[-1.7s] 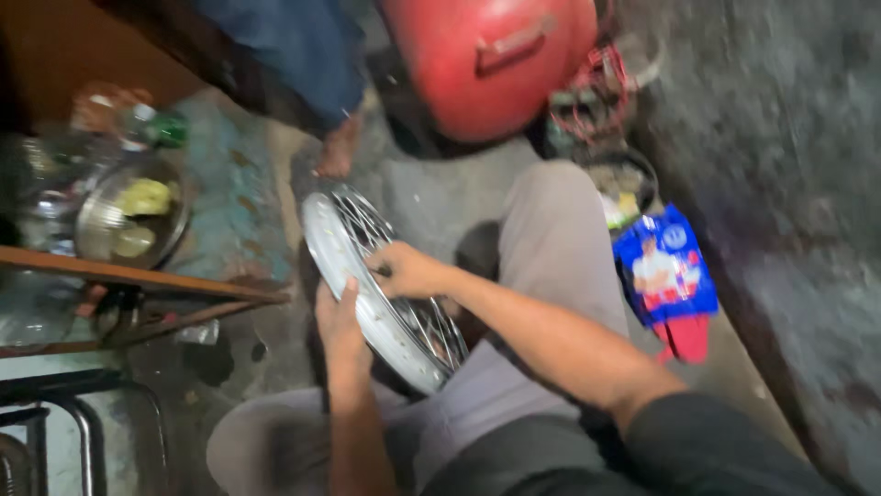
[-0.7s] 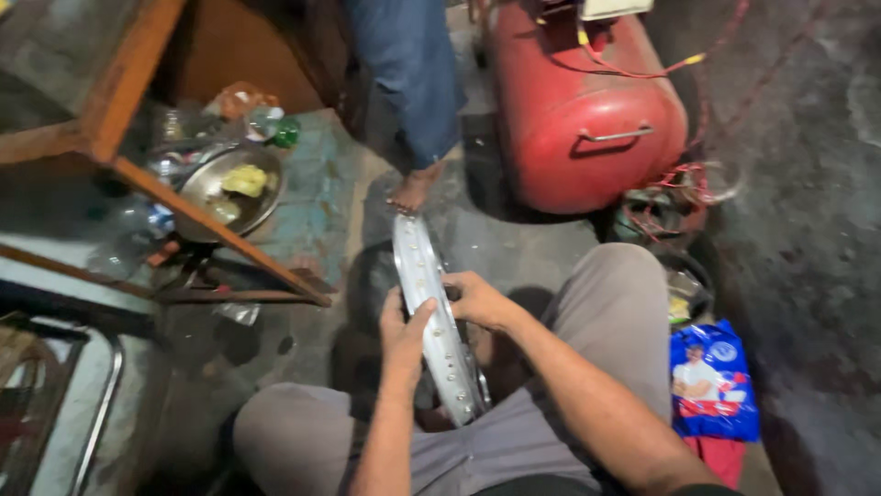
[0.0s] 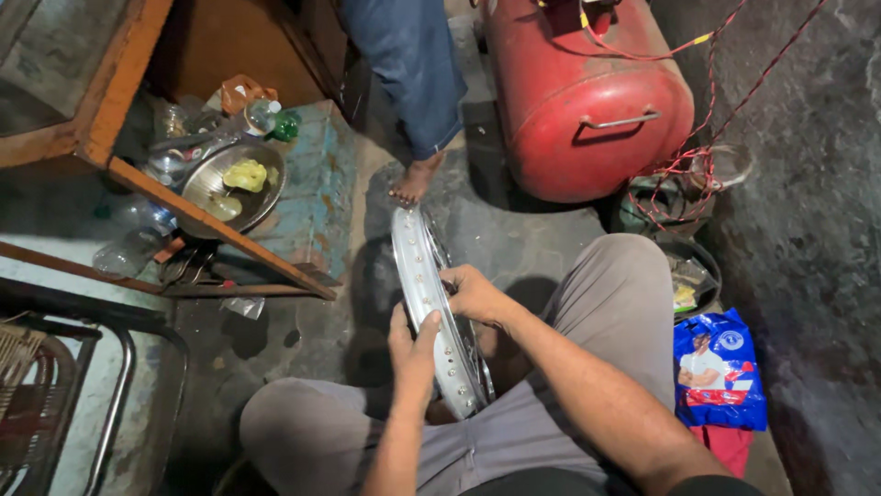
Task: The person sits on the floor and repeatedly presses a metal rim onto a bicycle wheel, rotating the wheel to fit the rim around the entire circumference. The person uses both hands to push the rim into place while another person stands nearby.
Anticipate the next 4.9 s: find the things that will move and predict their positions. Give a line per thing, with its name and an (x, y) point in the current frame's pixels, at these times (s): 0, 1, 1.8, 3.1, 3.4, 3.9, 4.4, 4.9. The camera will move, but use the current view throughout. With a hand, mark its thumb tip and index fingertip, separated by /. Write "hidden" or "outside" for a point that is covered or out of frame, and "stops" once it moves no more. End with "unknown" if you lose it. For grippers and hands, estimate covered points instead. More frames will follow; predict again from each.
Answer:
silver spoked wheel: (439, 311) (444, 314) (493, 292) stops
small dark spoke key: (450, 287) (459, 281) (538, 227) stops
left hand: (436, 314)/(426, 298) (439, 314)/(438, 304) (508, 274)/(513, 255) (503, 276)/(507, 259) (509, 290)/(512, 279) (515, 293)/(526, 286) stops
right hand: (434, 313)/(423, 297) (442, 301)/(448, 293) (513, 227)/(518, 222) (510, 230)/(514, 226) stops

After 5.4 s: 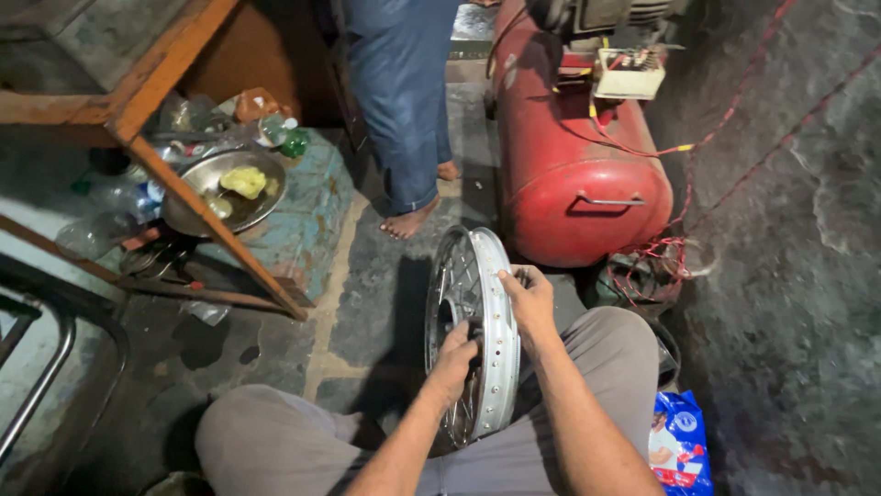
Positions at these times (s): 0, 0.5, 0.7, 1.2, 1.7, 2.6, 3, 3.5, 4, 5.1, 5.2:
silver spoked wheel: (474, 333) (474, 334) (475, 334) (473, 334) (475, 335) (476, 330) (474, 330) (460, 335) (438, 348) (422, 352) (424, 351)
small dark spoke key: (523, 278) (523, 279) (522, 278) (521, 279) (523, 278) hidden hidden (506, 293) (471, 311) (444, 334) (447, 331)
left hand: (486, 342)/(496, 326) (485, 371)/(498, 357) (484, 366)/(493, 362) (478, 371)/(494, 357) (483, 367)/(491, 364) (501, 389)/(480, 365) (496, 402)/(496, 388) (474, 384)/(468, 380) (438, 334)/(441, 331) (418, 349)/(394, 335) (419, 349)/(396, 335)
right hand: (502, 274)/(505, 273) (502, 274)/(504, 274) (502, 273)/(505, 274) (500, 273)/(501, 273) (502, 274)/(505, 275) (537, 262)/(535, 250) (580, 186)/(542, 159) (484, 292)/(490, 287) (460, 309)/(457, 318) (423, 349)/(413, 330) (421, 345)/(414, 330)

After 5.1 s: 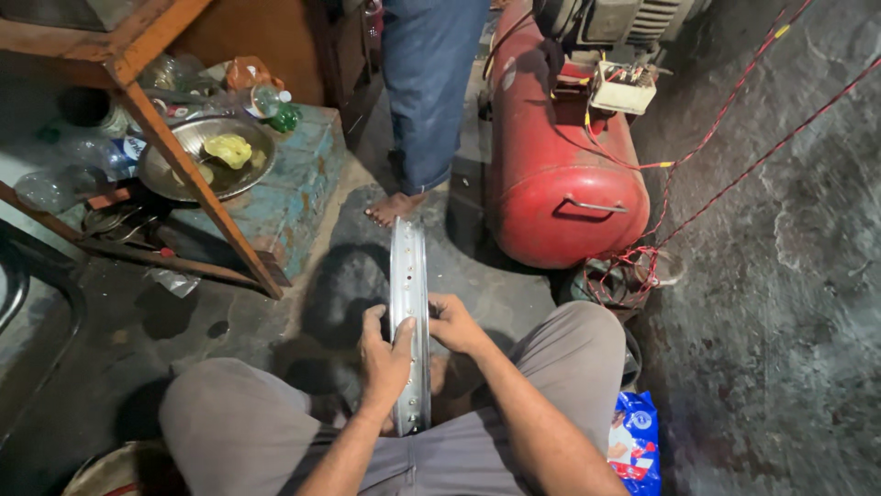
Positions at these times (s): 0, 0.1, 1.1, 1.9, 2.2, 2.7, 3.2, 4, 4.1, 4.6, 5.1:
silver spoked wheel: (410, 325) (411, 325) (412, 325) (425, 329) (413, 333) (409, 322) (464, 315) stops
small dark spoke key: (432, 310) (435, 308) (434, 305) (446, 294) (437, 297) (434, 286) (504, 271) (507, 260) stops
left hand: (408, 321)/(385, 306) (409, 321)/(387, 307) (412, 330)/(398, 320) (426, 308)/(425, 298) (400, 309)/(401, 296) (392, 306)/(390, 290) (449, 305)/(468, 304) (463, 303)/(474, 300) (461, 306)/(474, 300) (462, 305)/(470, 299) (470, 323)/(479, 317)
right hand: (411, 322)/(402, 304) (409, 319)/(403, 305) (409, 322)/(404, 303) (428, 298)/(426, 299) (419, 298)/(424, 305) (421, 276)/(422, 280) (485, 259)/(479, 266) (491, 252)/(485, 260) stops

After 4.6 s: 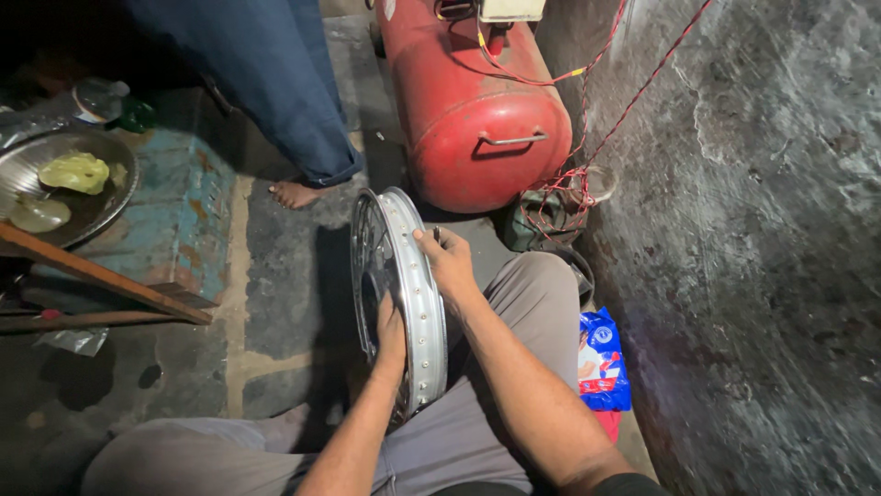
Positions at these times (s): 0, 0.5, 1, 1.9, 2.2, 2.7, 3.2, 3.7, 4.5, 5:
silver spoked wheel: (401, 303) (404, 302) (403, 302) (403, 302) (402, 303) (404, 303) (404, 305) (404, 304) (381, 312) (380, 322)
small dark spoke key: (438, 236) (442, 236) (441, 238) (440, 238) (438, 239) (438, 236) (440, 235) (437, 236) (404, 274) (400, 264)
left hand: (405, 292)/(413, 281) (417, 311)/(425, 300) (410, 314)/(422, 302) (411, 315)/(425, 308) (416, 311)/(428, 306) (405, 350)/(414, 322) (413, 347)/(427, 328) (397, 334)/(410, 332) (394, 358)/(385, 346) (374, 301)/(384, 303)
right hand: (417, 232)/(414, 245) (421, 232)/(420, 245) (421, 234)/(417, 243) (420, 234)/(415, 244) (418, 236)/(413, 244) (419, 233)/(413, 238) (419, 233)/(413, 241) (419, 233)/(414, 244) (380, 273)/(397, 283) (378, 259)/(377, 266)

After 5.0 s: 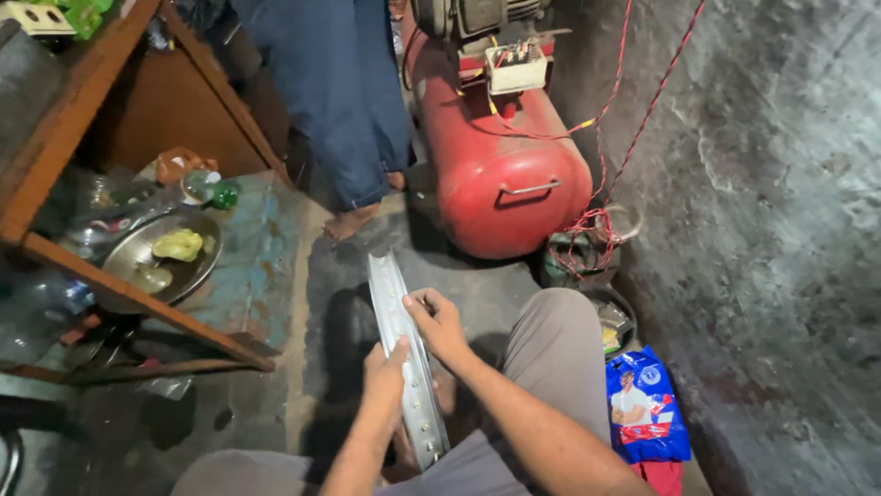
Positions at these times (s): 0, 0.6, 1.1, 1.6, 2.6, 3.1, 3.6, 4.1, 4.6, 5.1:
silver spoked wheel: (409, 358) (391, 366) (402, 361) (408, 359) (397, 360) (395, 362) (398, 359) (415, 352) (436, 340) (435, 345)
small dark spoke key: (425, 304) (404, 317) hidden hidden (411, 317) (410, 323) (409, 319) (454, 273) (474, 269) (468, 273)
left hand: (402, 338)/(413, 341) (382, 345)/(373, 347) (393, 344)/(386, 347) (402, 345)/(397, 350) (388, 347)/(385, 354) (385, 351)/(385, 353) (391, 349)/(394, 350) (418, 346)/(425, 340) (448, 342)/(459, 323) (445, 338)/(452, 325)
right hand: (405, 300)/(406, 307) (388, 331)/(383, 321) (386, 321)/(382, 305) (396, 325)/(390, 306) (398, 338)/(388, 332) (393, 346)/(382, 335) (389, 342)/(379, 323) (431, 272)/(436, 270) (453, 269)/(458, 265) (448, 271)/(454, 268)

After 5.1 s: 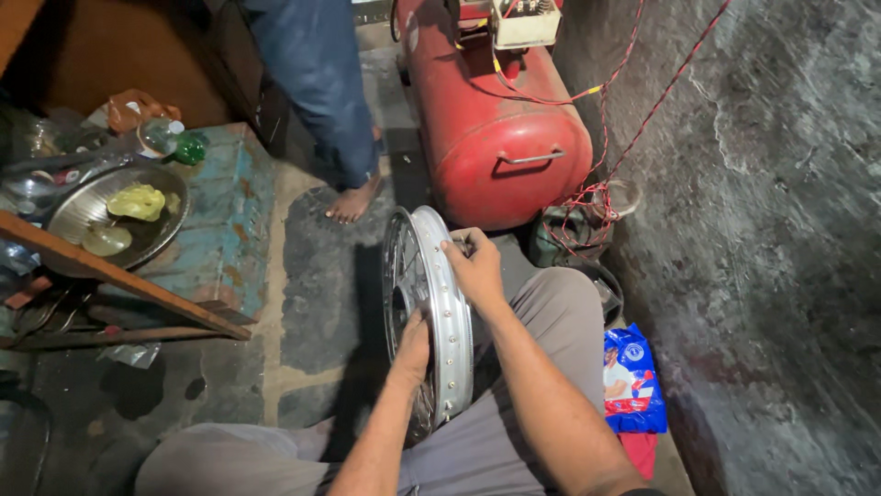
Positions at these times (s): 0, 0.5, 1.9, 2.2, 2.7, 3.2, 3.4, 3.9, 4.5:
small dark spoke key: (465, 247) (465, 247) (468, 243) (466, 240) (466, 242) (466, 243) (466, 243) (465, 243) (444, 254)
left hand: (438, 313)/(445, 299) (438, 309)/(447, 300) (446, 322)/(461, 314) (453, 323)/(458, 311) (435, 366)/(446, 349) (435, 365)/(447, 351) (437, 363)/(449, 354) (439, 355)/(446, 346) (417, 319)/(423, 308)
right hand: (445, 244)/(451, 241) (446, 243)/(450, 241) (446, 240)/(450, 238) (446, 240)/(449, 238) (445, 240)/(449, 238) (444, 240)/(448, 238) (445, 241)/(449, 238) (444, 240)/(448, 237) (423, 249)/(419, 250)

